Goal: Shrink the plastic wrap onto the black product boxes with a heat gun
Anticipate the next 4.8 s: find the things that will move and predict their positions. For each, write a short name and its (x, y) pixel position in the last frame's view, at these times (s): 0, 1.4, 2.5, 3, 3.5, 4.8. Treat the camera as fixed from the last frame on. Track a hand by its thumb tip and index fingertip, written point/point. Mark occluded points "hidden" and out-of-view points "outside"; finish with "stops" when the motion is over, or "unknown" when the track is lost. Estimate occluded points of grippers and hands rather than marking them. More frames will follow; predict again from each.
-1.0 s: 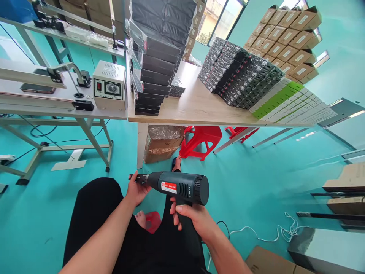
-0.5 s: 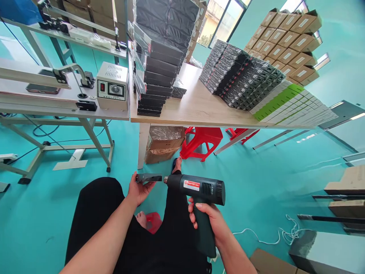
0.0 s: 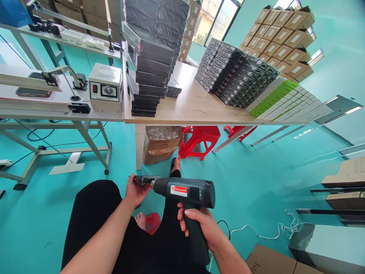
dark teal heat gun: (187, 195) (197, 208) (203, 196) (200, 193) (188, 213) (206, 208)
black product box in plastic wrap: (145, 180) (145, 184) (151, 199) (151, 199) (149, 194) (142, 187)
left hand: (136, 174)/(142, 177) (139, 182)/(141, 179) (148, 188)/(149, 189) (149, 188)/(149, 188) (145, 185)/(145, 184) (138, 172)/(153, 175)
right hand: (186, 209)/(180, 205) (198, 222)/(190, 216) (202, 209)/(193, 204) (198, 206)/(191, 203) (194, 234)/(186, 229) (207, 221)/(197, 218)

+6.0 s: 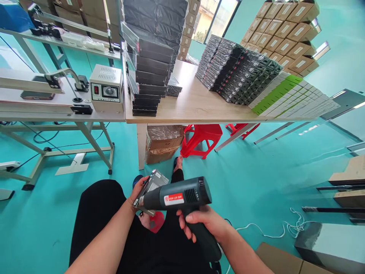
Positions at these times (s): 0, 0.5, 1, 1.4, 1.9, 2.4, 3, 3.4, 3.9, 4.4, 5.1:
dark teal heat gun: (184, 199) (180, 195) (195, 184) (186, 179) (191, 195) (190, 196) (190, 193) (182, 195) (192, 190) (189, 192) (194, 189)
black product box in plastic wrap: (152, 187) (151, 188) (151, 190) (150, 191) (152, 188) (150, 186) (146, 183) stops
right hand: (188, 214)/(179, 210) (182, 219)/(177, 216) (191, 198)/(186, 194) (186, 192)/(180, 188) (196, 207)/(190, 205) (196, 212)/(189, 208) (187, 208)/(181, 205) (180, 213)/(174, 208) (193, 203)/(187, 200) (187, 207)/(181, 204) (193, 201)/(187, 199)

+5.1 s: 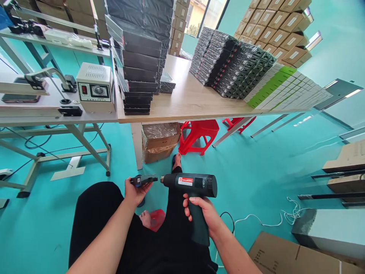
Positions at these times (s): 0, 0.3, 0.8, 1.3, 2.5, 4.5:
dark teal heat gun: (192, 186) (190, 184) (200, 188) (194, 195) (205, 190) (205, 188)
left hand: (132, 177)/(140, 177) (133, 177)/(140, 178) (137, 181)/(139, 173) stops
right hand: (191, 198)/(185, 196) (189, 194)/(183, 192) (201, 199)/(193, 196) (195, 209)/(188, 205) (205, 197)/(198, 195) (205, 200)/(197, 197)

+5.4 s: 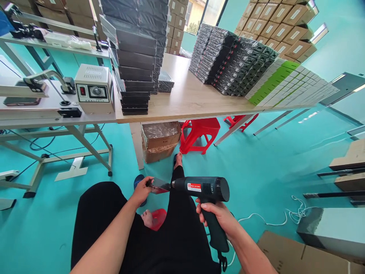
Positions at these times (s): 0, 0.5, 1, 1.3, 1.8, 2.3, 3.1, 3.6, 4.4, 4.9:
dark teal heat gun: (203, 190) (203, 190) (184, 218) (198, 205) (213, 189) (211, 189) (197, 192) (195, 188) (189, 193) (197, 185)
black product box in plastic wrap: (159, 186) (153, 190) (145, 188) (148, 179) (158, 180) (160, 183) (156, 186) (158, 184) (154, 185) (157, 182)
left hand: (153, 189)/(155, 180) (149, 188)/(150, 183) (143, 180)/(148, 180) (140, 172)/(153, 174) (154, 186)/(155, 183) (154, 188)/(157, 180) stops
right hand: (203, 205)/(198, 203) (205, 203)/(197, 200) (194, 244)/(187, 243) (202, 223)/(194, 218) (214, 201)/(207, 199) (211, 201)/(204, 198) (198, 207)/(192, 204) (192, 204)/(187, 201) (190, 209)/(184, 206) (198, 199)/(193, 197)

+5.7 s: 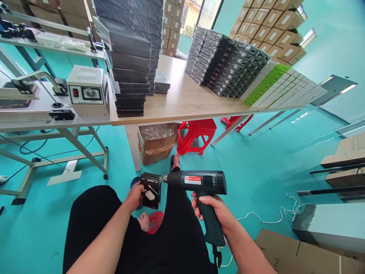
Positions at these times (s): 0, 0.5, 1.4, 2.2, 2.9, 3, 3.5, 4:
dark teal heat gun: (200, 185) (183, 210) (176, 180) (182, 194) (173, 193) (175, 190) (183, 185) (176, 186)
black product box in plastic wrap: (151, 190) (149, 191) (145, 191) (138, 184) (134, 183) (135, 182) (137, 182) (133, 183)
right hand: (200, 197)/(193, 195) (187, 231)/(181, 227) (180, 198)/(175, 196) (186, 211)/(178, 207) (176, 208)/(171, 204) (175, 207)/(170, 202) (181, 197)/(177, 195) (172, 200)/(169, 197)

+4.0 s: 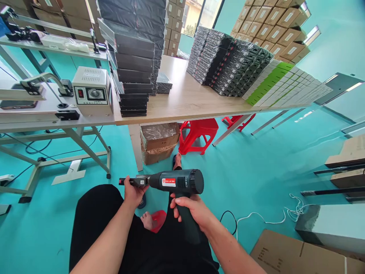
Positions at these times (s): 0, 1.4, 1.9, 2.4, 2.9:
dark teal heat gun: (178, 184) (190, 202) (177, 179) (205, 185) (191, 182)
black product box in plastic wrap: (136, 182) (135, 183) (143, 196) (146, 194) hidden
left hand: (130, 176)/(138, 176) (135, 179)/(143, 173) (140, 176)/(151, 179) (142, 177)/(153, 178) unknown
right hand: (175, 198)/(171, 195) (199, 219)/(188, 215) (184, 194)/(177, 192) (205, 192)/(198, 191) (192, 191)/(184, 190)

